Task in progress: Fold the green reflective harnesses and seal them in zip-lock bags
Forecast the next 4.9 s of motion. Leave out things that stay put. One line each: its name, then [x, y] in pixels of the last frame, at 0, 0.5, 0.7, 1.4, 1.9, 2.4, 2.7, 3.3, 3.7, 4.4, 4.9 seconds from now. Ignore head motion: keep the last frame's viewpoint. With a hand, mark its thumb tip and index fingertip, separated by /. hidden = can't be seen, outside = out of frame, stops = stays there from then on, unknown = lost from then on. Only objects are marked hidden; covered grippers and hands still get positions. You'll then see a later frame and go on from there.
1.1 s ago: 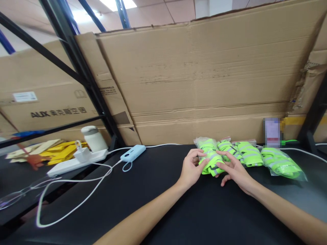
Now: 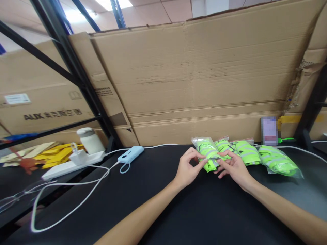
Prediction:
left hand: [207, 160]/[206, 160] [203, 155]/[203, 158] [203, 156]/[203, 161] [206, 161]/[211, 156] [206, 156]/[209, 151] [206, 154]/[205, 149] [208, 155]/[207, 150] [209, 159]/[207, 150] [209, 158]/[207, 153] [212, 164]/[205, 156] [213, 164]/[203, 161]
right hand: [216, 160]/[217, 157] [218, 158]/[215, 153] [218, 158]/[216, 148] [218, 156]/[224, 158] [218, 156]/[222, 156] [213, 168]/[220, 153] [218, 166]/[221, 151] [217, 161]/[221, 154] [214, 167]/[216, 151] [216, 165]/[216, 157] [214, 166]/[213, 151]

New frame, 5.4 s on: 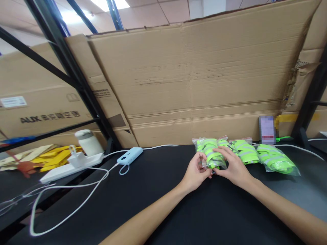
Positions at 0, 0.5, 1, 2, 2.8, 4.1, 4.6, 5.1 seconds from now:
green reflective harness in zip-lock bag: [214, 157] [214, 156] [212, 155] [200, 154] [210, 157] [223, 188] [220, 187] [220, 184]
left hand: [215, 170]/[205, 161] [214, 166]/[204, 163] [210, 167]/[202, 168] [193, 147]/[196, 146] [203, 155]/[203, 158] [208, 158]/[208, 163] [206, 157]/[206, 161] [205, 156]/[202, 161]
right hand: [216, 167]/[212, 151] [218, 165]/[213, 152] [218, 162]/[212, 151] [212, 162]/[215, 147] [230, 142]/[223, 149] [216, 155]/[212, 160] [216, 155]/[212, 157] [218, 152]/[216, 153]

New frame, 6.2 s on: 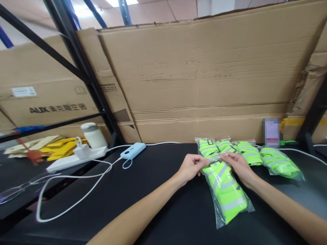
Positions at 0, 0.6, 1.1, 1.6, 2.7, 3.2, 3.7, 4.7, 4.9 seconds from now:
green reflective harness in zip-lock bag: [226, 190] [227, 193] [230, 198] [229, 199] [230, 200] [231, 200] [230, 201] [232, 198] [234, 199]
left hand: [212, 160]/[207, 167] [214, 163]/[209, 170] [215, 166]/[212, 170] [216, 167]/[212, 172] [214, 164]/[206, 173] [216, 167]/[206, 176] [216, 168]/[211, 174] [217, 170]/[206, 176] [216, 172]/[207, 177]
right hand: [220, 156]/[219, 159] [219, 157]/[217, 163] [216, 164]/[215, 166] [216, 163]/[213, 168] [217, 161]/[212, 165] [216, 167]/[213, 167] [215, 168]/[212, 168] [218, 158]/[220, 163] [218, 160]/[218, 165]

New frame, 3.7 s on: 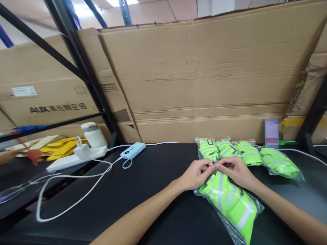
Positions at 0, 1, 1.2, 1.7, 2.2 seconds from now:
left hand: [216, 168]/[211, 174] [217, 170]/[207, 175] [216, 172]/[207, 177] [218, 175]/[208, 178] [218, 172]/[209, 178]
right hand: [215, 168]/[212, 168] [219, 158]/[220, 163] [218, 160]/[218, 165] [216, 167]/[215, 170] [216, 169]/[215, 171]

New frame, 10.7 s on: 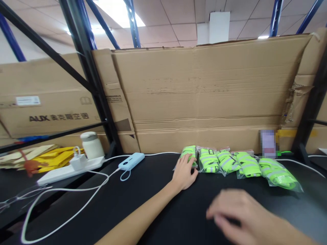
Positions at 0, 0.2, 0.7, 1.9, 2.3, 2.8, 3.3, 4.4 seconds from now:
left hand: [194, 168]/[196, 162] [195, 167]/[196, 163] [193, 167]/[196, 163] [202, 159]/[201, 165] [207, 171]/[210, 173] [210, 176]/[211, 178] [208, 176]/[212, 178] [212, 179]/[210, 181]
right hand: [218, 205]/[204, 206] [215, 170]/[209, 167] [214, 170]/[209, 161] [216, 167]/[216, 177] [213, 175]/[208, 177] [215, 174]/[211, 178] [213, 174]/[212, 179] [214, 172]/[214, 178]

